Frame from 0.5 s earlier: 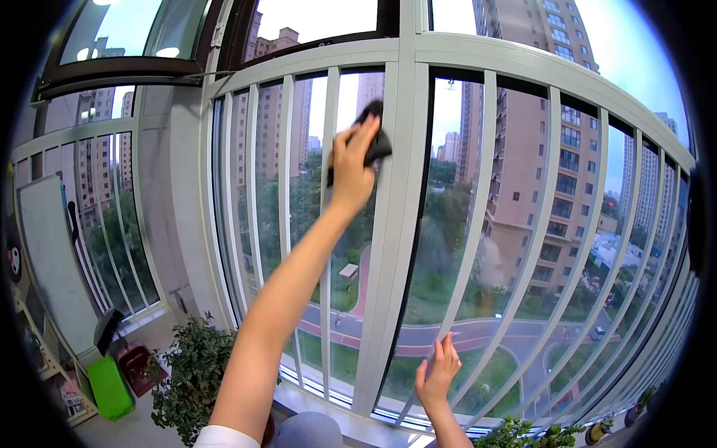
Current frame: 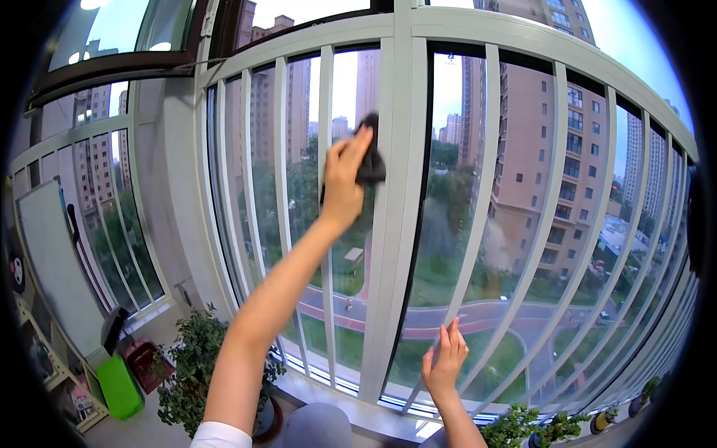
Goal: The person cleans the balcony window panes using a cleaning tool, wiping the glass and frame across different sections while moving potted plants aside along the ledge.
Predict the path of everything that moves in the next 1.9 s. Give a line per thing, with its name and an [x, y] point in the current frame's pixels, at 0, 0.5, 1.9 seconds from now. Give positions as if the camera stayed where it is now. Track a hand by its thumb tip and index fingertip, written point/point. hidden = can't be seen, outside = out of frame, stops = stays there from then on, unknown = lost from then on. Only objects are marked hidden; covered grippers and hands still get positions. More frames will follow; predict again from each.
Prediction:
dark gray cleaning cloth: [365, 155] [358, 286] [363, 199]
left hand: [352, 174]/[369, 132] [360, 295]/[362, 268] [362, 212]/[360, 179]

